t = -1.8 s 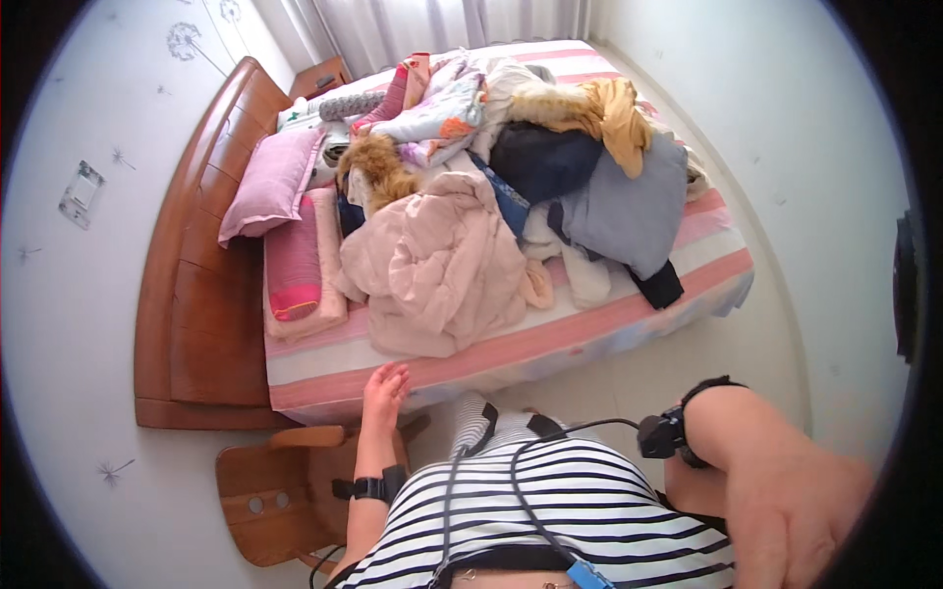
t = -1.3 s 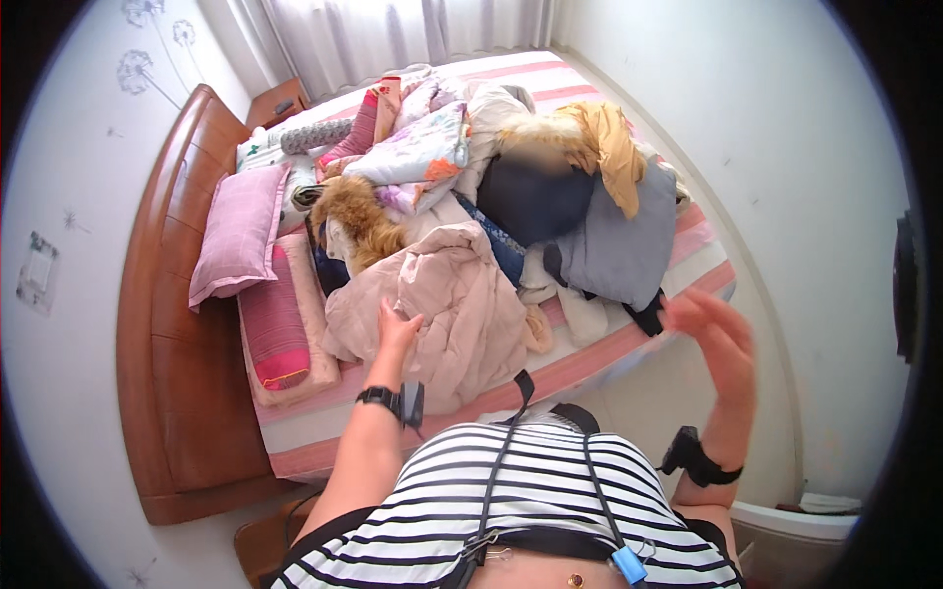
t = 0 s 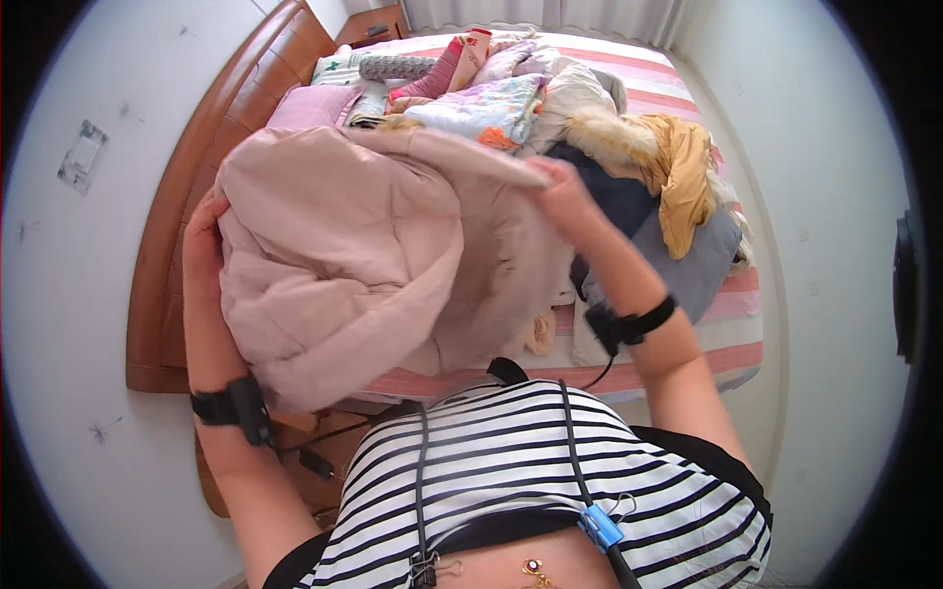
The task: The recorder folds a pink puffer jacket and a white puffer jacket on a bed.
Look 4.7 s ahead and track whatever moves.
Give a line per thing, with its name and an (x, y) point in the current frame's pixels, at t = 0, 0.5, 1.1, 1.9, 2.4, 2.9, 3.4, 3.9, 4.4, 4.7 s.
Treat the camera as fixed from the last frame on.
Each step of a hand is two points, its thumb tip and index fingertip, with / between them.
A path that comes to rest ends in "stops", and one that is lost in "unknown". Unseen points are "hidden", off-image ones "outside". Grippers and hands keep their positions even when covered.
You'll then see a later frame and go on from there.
pink puffer jacket: (386, 258) (483, 279) (453, 316) (372, 279) (265, 334) (355, 385) (484, 268) (478, 285) (481, 269) (482, 270)
left hand: (222, 198)/(238, 179) (398, 328)/(404, 342) (368, 295)/(392, 277) (63, 187)/(61, 167) unknown
right hand: (516, 186)/(505, 176) (567, 206)/(552, 201) (557, 390)/(551, 385) (675, 245)/(673, 250) (598, 309)/(609, 290) (607, 381)/(604, 378) (622, 254)/(625, 249) (612, 322)/(618, 312) (599, 319)/(601, 305) (596, 346)/(594, 349)

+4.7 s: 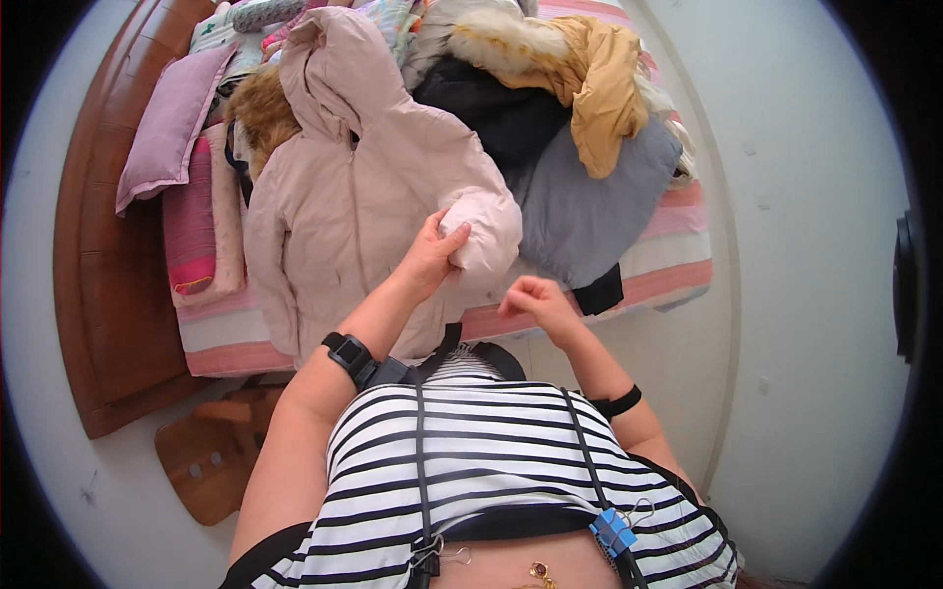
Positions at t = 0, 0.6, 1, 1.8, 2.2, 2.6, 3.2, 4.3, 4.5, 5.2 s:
pink puffer jacket: (365, 221) (364, 239) (353, 243) (359, 225) (364, 221) (354, 216) (341, 226) (364, 216) (364, 211) (366, 207)
left hand: (471, 227)/(460, 214) (507, 310)/(509, 282) (439, 272)/(454, 249) (301, 206)/(312, 205) (298, 207)/(303, 218) (292, 250)/(302, 256) (217, 290)/(226, 279) (283, 188)/(285, 171) (276, 189)/(268, 182) (343, 211)/(345, 175)
right hand: (506, 297)/(505, 299) (514, 198)/(497, 203) (524, 153)/(520, 145) (474, 177)/(489, 164) (479, 165)/(495, 155) (428, 192)/(419, 166) (345, 222)/(336, 191) (460, 169)/(477, 172) (463, 187)/(473, 183) (465, 173)/(458, 177)

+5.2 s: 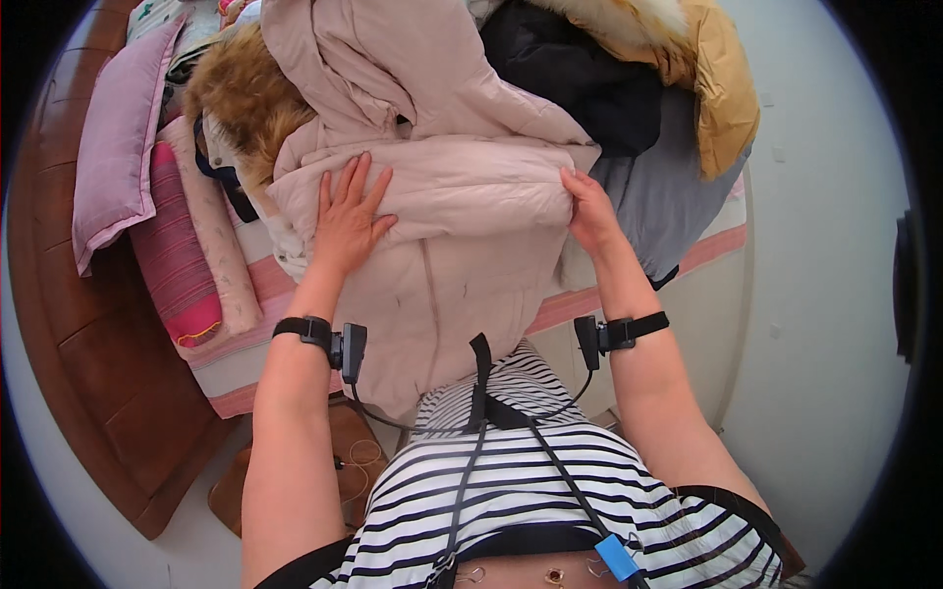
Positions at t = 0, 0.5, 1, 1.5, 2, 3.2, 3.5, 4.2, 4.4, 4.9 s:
pink puffer jacket: (427, 214) (428, 214) (427, 223) (428, 213) (415, 203) (434, 247) (437, 244) (414, 267) (416, 264) (404, 233)
right hand: (560, 166)/(544, 166) (548, 161)/(532, 160) (552, 167)/(551, 168) (493, 203)/(494, 154) (488, 206)/(491, 156) (448, 239)/(434, 188) (446, 227)/(431, 179) (448, 157)/(442, 115) (457, 163)/(452, 134) (514, 195)/(476, 131)

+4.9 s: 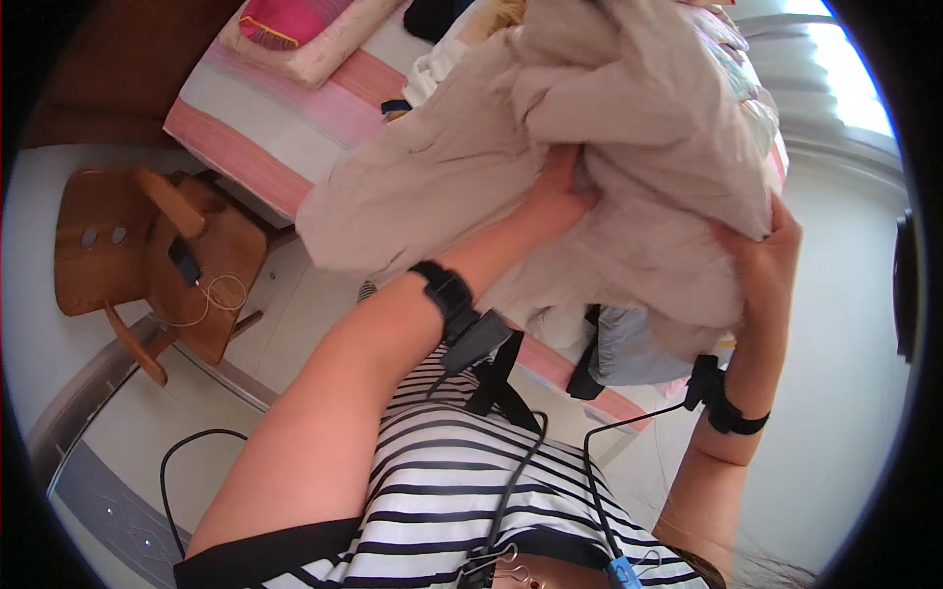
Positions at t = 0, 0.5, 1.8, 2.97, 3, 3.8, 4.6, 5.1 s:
pink puffer jacket: (567, 162) (582, 149) (601, 152) (508, 145) (508, 146) (484, 196) (531, 151) (512, 168)
left hand: (592, 190)/(577, 130) (614, 149)/(598, 97) (602, 56)/(604, 10) (361, 185)/(358, 165) (358, 186)/(354, 167) (297, 243)/(295, 233) (370, 120)/(376, 107) (349, 142)/(342, 142)
right hand: (709, 217)/(724, 175) (723, 164)/(734, 140) (692, 214)/(708, 223) (515, 288)/(530, 271) (514, 289)/(528, 272) (518, 354)/(518, 345) (585, 283)/(586, 274) (580, 294)/(565, 299)

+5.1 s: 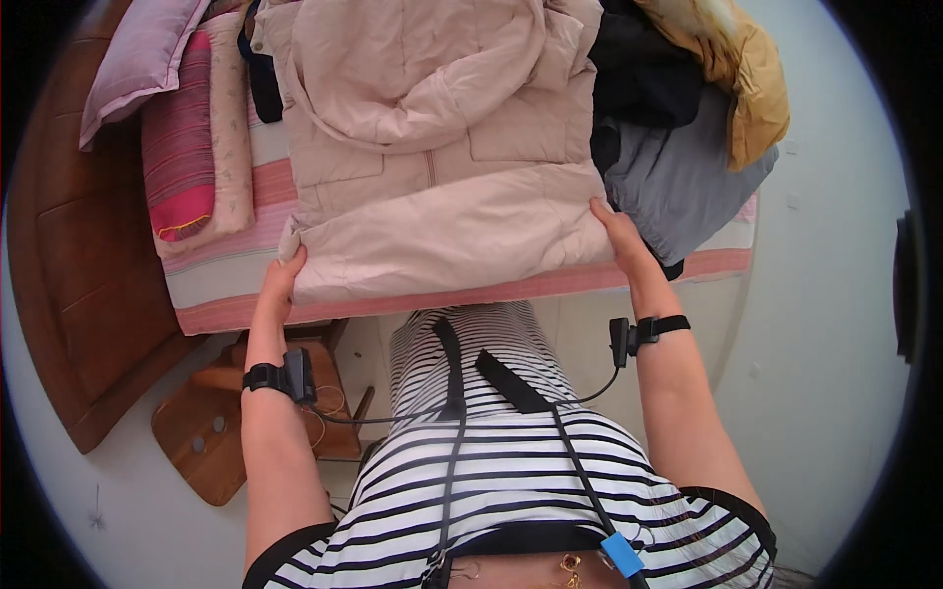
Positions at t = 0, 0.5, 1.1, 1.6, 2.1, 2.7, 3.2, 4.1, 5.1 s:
pink puffer jacket: (439, 147) (434, 143) (440, 115) (443, 125) (456, 122) (468, 205) (436, 132) (414, 82) (357, 251)
left hand: (303, 241)/(304, 240) (285, 229)/(290, 225) (337, 274)/(330, 248) (296, 266)/(297, 252) (303, 262)/(298, 238) (327, 333)/(318, 308) (212, 158)/(231, 147) (422, 69)/(404, 29) (377, 291)/(349, 263)
right hand: (590, 201)/(584, 211) (621, 202)/(605, 207) (590, 202)/(601, 215) (614, 203)/(596, 210) (622, 202)/(615, 186) (643, 244)/(643, 232) (670, 67)/(664, 48) (432, 73)/(434, 33) (539, 247)/(533, 226)

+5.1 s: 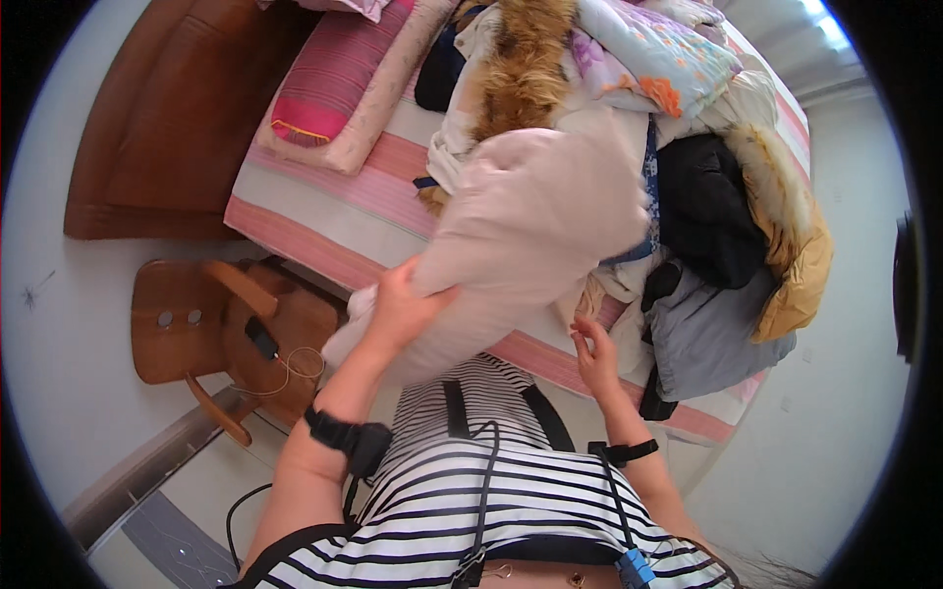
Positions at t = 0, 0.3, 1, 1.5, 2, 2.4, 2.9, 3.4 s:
pink puffer jacket: (494, 243) (367, 275) (372, 208) (399, 186) stops
white puffer jacket with brown fur trim: (523, 81) (523, 81) (523, 81) (523, 81) (572, 145) (578, 179) (569, 105) (543, 68)
blue jacket with patterned lining: (648, 199) (648, 199) (648, 199) (648, 199) (648, 199) (659, 225) (584, 183) (579, 158)
gray jacket with black cuffs: (715, 336) (715, 336) (715, 336) (715, 336) (696, 337) (678, 329) (733, 293) (726, 315)
black garment: (707, 206) (707, 206) (707, 206) (707, 206) (707, 206) (714, 229) hidden hidden
yellow jacket with pale fur trim: (793, 243) (793, 243) (793, 243) (793, 243) (793, 243) (783, 305) hidden hidden
white fleece garment: (631, 317) (631, 317) (631, 317) (631, 317) (631, 317) (631, 317) (620, 271) (613, 275)
left hand: (458, 288)/(446, 254) (334, 311)/(327, 288) (349, 216)/(354, 218) (395, 208)/(380, 186) (445, 208)/(455, 212) (447, 204)/(448, 200) (563, 127)/(562, 113) (562, 134)/(558, 122)
right hand: (579, 333)/(584, 315) (569, 333)/(569, 322) (503, 337)/(502, 326) (547, 336)/(566, 328) (678, 389)/(660, 386) (695, 342)/(685, 329) (724, 247)/(714, 237) (693, 286)/(690, 284)

